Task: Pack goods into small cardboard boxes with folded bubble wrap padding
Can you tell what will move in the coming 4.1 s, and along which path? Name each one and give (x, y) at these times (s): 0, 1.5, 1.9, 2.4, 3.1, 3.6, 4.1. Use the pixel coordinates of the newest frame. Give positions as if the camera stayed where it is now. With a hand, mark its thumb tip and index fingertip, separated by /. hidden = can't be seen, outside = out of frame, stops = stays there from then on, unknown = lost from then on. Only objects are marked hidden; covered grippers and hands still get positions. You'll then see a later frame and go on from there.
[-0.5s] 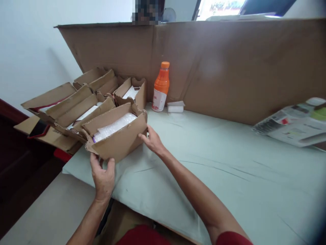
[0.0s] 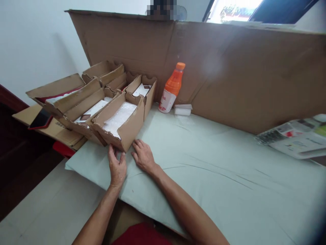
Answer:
bubble wrap sheet: (120, 118) (117, 119) (117, 119) (117, 119) (121, 107) (181, 157) (183, 166)
left hand: (123, 152)/(112, 143) (133, 181)/(138, 177) (142, 179)/(147, 176) (160, 163)/(162, 163) (159, 160)/(163, 158) (156, 149)/(161, 151) (186, 166)/(179, 161)
right hand: (132, 153)/(131, 143) (166, 190)/(164, 178) (168, 190)/(165, 178) (158, 130)/(154, 128) (129, 91)/(132, 92) (199, 153)/(199, 155) (186, 170)/(185, 164)

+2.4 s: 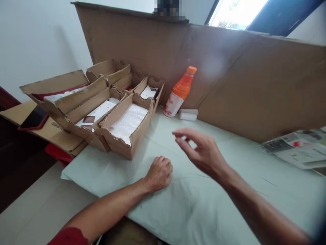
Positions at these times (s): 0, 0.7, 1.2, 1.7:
bubble wrap sheet: (128, 122) (133, 109) (194, 167) (195, 177)
left hand: (168, 172)/(171, 172) (168, 169)/(172, 166) (168, 157)/(171, 159) (202, 178)/(191, 172)
right hand: (176, 138)/(169, 135) (144, 92)/(146, 94) (217, 164)/(214, 166) (200, 182)/(196, 174)

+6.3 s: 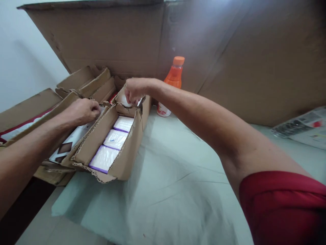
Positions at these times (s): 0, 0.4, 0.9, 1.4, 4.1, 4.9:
bubble wrap sheet: (126, 101) (183, 82) (222, 121) stops
bubble wrap sheet: hidden hidden hidden hidden (91, 47) (200, 110)
right hand: (131, 99)/(129, 102) (199, 80)/(191, 79) (194, 125)/(191, 127) (181, 133)/(179, 136) (190, 124)/(190, 114) (196, 111)/(199, 105)

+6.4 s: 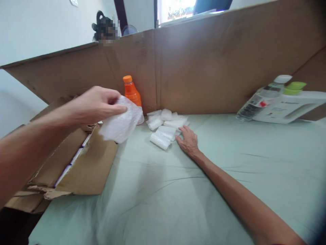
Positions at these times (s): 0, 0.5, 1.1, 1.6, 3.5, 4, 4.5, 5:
small open cardboard box of purple-edged tissue packs: (81, 165) (81, 165) (81, 165) (81, 165) (145, 198) (138, 193) (156, 160) (168, 144)
bubble wrap sheet: (161, 140) (162, 142) (157, 134) (156, 137) (156, 137) (156, 137) hidden hidden
bubble wrap sheet: (121, 120) (156, 123) (149, 120) (147, 126) (140, 117) (212, 153) stops
left hand: (127, 109)/(123, 110) (159, 140)/(153, 125) (152, 136)/(151, 123) (126, 151)/(121, 133) (123, 224)/(120, 215) (122, 221)/(114, 202) (141, 183)/(132, 172) (150, 159)/(144, 148)
right hand: (177, 135)/(178, 128) (173, 139)/(175, 128) (163, 134)/(164, 126) (173, 147)/(170, 138) (155, 123)/(147, 119) (222, 185)/(213, 177) (182, 179)/(181, 159) (195, 160)/(192, 147)

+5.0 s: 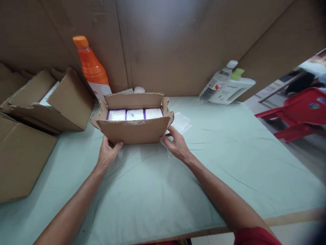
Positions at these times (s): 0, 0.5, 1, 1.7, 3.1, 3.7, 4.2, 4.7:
small open cardboard box of purple-edged tissue packs: (134, 123) (133, 139) stops
bubble wrap sheet: (181, 123) (179, 129) (156, 179) (144, 191) (141, 189) (143, 185) (138, 191) (138, 197)
left hand: (121, 141)/(114, 131) (114, 197)/(114, 182) (134, 205)/(132, 184) (102, 201)/(114, 184) (127, 203)/(135, 199) (136, 196)/(139, 179) (116, 188)/(117, 182) (112, 210)/(119, 194)
right hand: (163, 137)/(161, 126) (178, 140)/(177, 134) (171, 221)/(162, 207) (173, 173)/(175, 172) (163, 173)/(162, 162) (151, 187)/(150, 168) (156, 178)/(157, 173) (171, 200)/(157, 185)

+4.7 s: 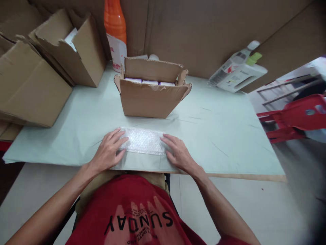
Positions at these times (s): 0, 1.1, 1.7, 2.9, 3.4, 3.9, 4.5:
small open cardboard box of purple-edged tissue packs: (151, 91) (151, 91) (151, 91) (151, 91) (151, 91) (151, 91) (164, 86)
bubble wrap sheet: (144, 142) (144, 143) (144, 143) (162, 64) (157, 83) (155, 81) (165, 74)
left hand: (123, 147)/(129, 138) (134, 146)/(138, 144) (125, 148)/(131, 143) (135, 58)/(137, 65) (134, 67)/(133, 65) (124, 64)/(122, 62) (146, 91)/(141, 86)
right hand: (167, 150)/(158, 139) (147, 152)/(144, 141) (167, 143)/(161, 139) (188, 69)/(181, 69) (176, 87)/(174, 89) (188, 69)/(181, 76) (180, 102)/(181, 100)

